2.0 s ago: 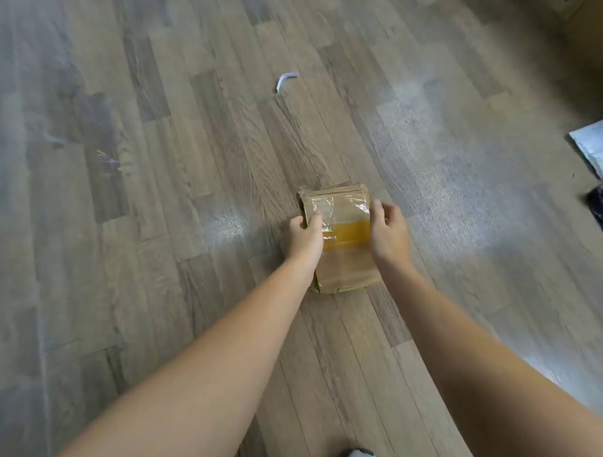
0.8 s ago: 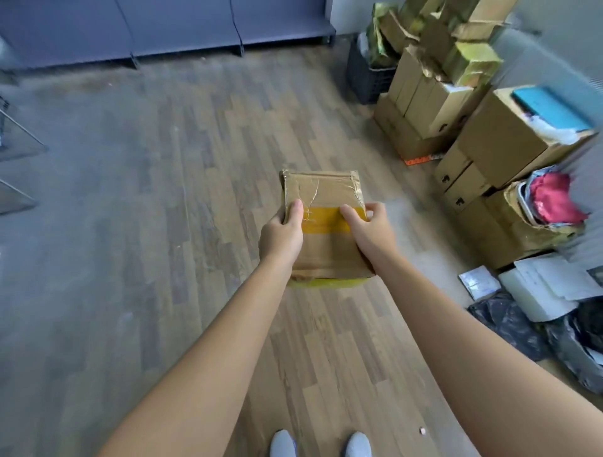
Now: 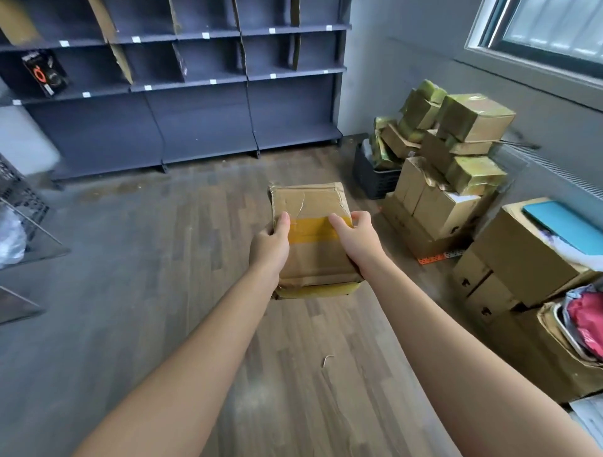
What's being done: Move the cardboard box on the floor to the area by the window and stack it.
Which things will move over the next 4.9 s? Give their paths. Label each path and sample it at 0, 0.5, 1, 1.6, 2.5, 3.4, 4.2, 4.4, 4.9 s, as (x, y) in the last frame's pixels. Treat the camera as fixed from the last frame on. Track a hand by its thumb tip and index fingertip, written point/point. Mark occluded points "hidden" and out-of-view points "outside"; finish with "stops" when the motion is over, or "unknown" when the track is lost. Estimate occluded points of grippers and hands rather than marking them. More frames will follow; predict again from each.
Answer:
brown box with orange tape stripe: (314, 240) (306, 157) (327, 110) (355, 79) (408, 62) (442, 77) (474, 84) (490, 91) (492, 110)
left hand: (282, 208)/(279, 218) (276, 128)/(275, 147) (305, 81)/(304, 101) (341, 53)/(339, 68) (398, 35)/(401, 43) (439, 43)/(433, 56) (467, 48)/(462, 64) (480, 57)/(474, 72) (483, 78)/(485, 87)
right hand: (332, 209)/(348, 211) (327, 121)/(326, 133) (344, 85)/(343, 93) (372, 60)/(368, 67) (418, 40)/(422, 44) (454, 59)/(451, 64) (481, 54)/(479, 62) (499, 56)/(501, 64) (497, 75)/(504, 81)

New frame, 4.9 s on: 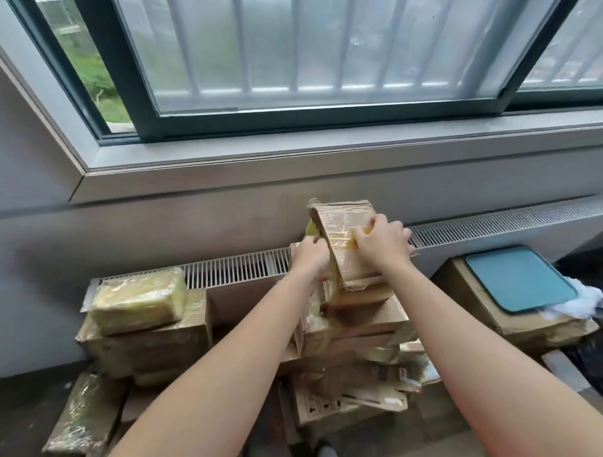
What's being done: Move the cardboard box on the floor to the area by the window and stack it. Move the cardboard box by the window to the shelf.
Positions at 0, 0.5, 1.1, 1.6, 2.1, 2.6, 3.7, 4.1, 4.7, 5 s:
brown box with orange tape stripe: (347, 253) (360, 257) stops
small yellow-taped box with red sticker: (139, 301) (139, 301) (139, 301) (145, 303) (144, 302) (137, 283) (68, 291) (89, 283) (79, 293) (62, 295)
left hand: (322, 243)/(327, 245) (247, 240)/(258, 237) (107, 280)/(122, 271) (101, 299)/(87, 296) (103, 308)/(93, 306) (90, 296)/(85, 286) (44, 281)/(57, 285) (26, 293)/(58, 279) (11, 295)/(31, 267) outside/(19, 262)
right hand: (361, 227)/(373, 224) (262, 221)/(269, 210) (155, 267)/(166, 260) (168, 280)/(185, 277) (166, 289)/(182, 277) (155, 263)/(172, 265) (94, 266)/(76, 256) (88, 271)/(130, 254) (82, 284)/(119, 274) (45, 287)/(89, 274)

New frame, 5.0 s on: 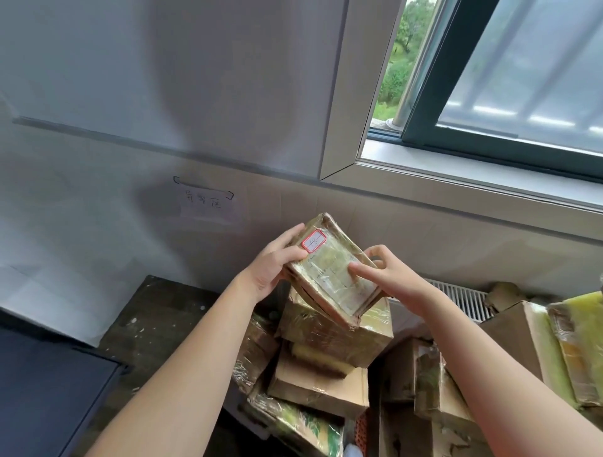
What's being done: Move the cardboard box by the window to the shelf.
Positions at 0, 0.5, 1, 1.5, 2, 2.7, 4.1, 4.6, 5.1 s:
small yellow-taped box with red sticker: (333, 270) (316, 269) (272, 260) (139, 374) outside hidden hidden hidden hidden
left hand: (308, 253)/(308, 228) (295, 245)/(292, 223) (245, 227)/(235, 220) (58, 345)/(59, 347) outside unknown
right hand: (346, 265)/(358, 261) (330, 264)/(339, 255) (287, 260)/(292, 236) (101, 320)/(125, 286) outside unknown

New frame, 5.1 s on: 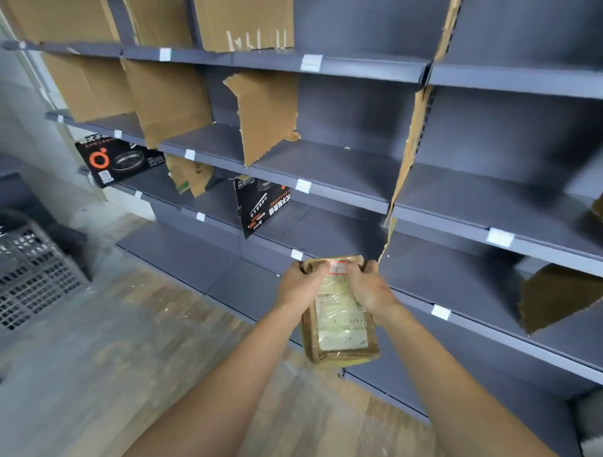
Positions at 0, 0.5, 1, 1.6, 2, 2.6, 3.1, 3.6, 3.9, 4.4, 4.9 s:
small yellow-taped box with red sticker: (339, 311) (166, 261) (93, 223) (63, 181) (37, 170) (36, 160) (55, 157) (79, 162) (81, 160) (88, 162) (97, 162)
left hand: (325, 263)/(317, 271) (148, 221)/(144, 225) (74, 198)/(72, 201) (53, 166)/(53, 175) (29, 157)/(32, 161) (29, 146)/(36, 153) (46, 150)/(45, 157) (72, 154)/(72, 159) (73, 161)/(79, 161) (80, 165)/(85, 161) (91, 168)/(93, 161)
right hand: (349, 259)/(355, 268) (173, 215)/(189, 225) (103, 188)/(120, 199) (66, 158)/(70, 169) (41, 148)/(50, 160) (35, 146)/(50, 158) (62, 150)/(72, 158) (81, 157)/(94, 164) (69, 156)/(94, 163) (81, 170)/(98, 161) (89, 169)/(103, 162)

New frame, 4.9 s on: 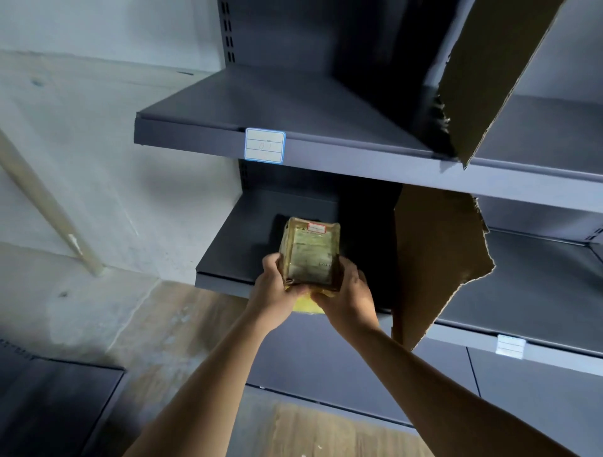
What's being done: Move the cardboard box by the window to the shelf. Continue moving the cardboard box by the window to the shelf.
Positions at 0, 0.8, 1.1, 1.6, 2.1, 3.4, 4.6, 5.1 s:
small yellow-taped box with red sticker: (310, 262) (309, 222) (312, 226) (312, 226) (312, 226) hidden hidden hidden
left hand: (306, 286)/(282, 256) (292, 250)/(281, 215) (294, 268)/(285, 243) (538, 375)/(554, 350) unknown
right hand: (312, 294)/(334, 259) (330, 247)/(328, 230) (339, 255)/(326, 259) outside unknown

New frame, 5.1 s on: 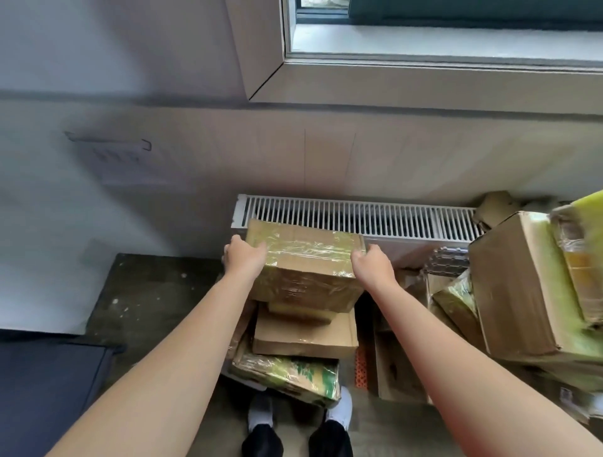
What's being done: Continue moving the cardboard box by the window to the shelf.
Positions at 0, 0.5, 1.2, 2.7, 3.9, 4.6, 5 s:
long taped box with white shipping label: (304, 265) (295, 258) (280, 248) (257, 209) (257, 241) (206, 209) (186, 192)
left hand: (261, 241)/(237, 235) (258, 250)/(226, 248) (192, 212)/(192, 236) (242, 225)/(245, 218) (187, 216)/(168, 181) (164, 228)/(171, 242) (130, 226)/(148, 233)
right hand: (358, 250)/(369, 249) (337, 225)/(350, 228) (329, 193)/(338, 203) (297, 241)/(313, 199) (240, 212)/(237, 196) (210, 214)/(241, 167) (166, 213)/(197, 194)

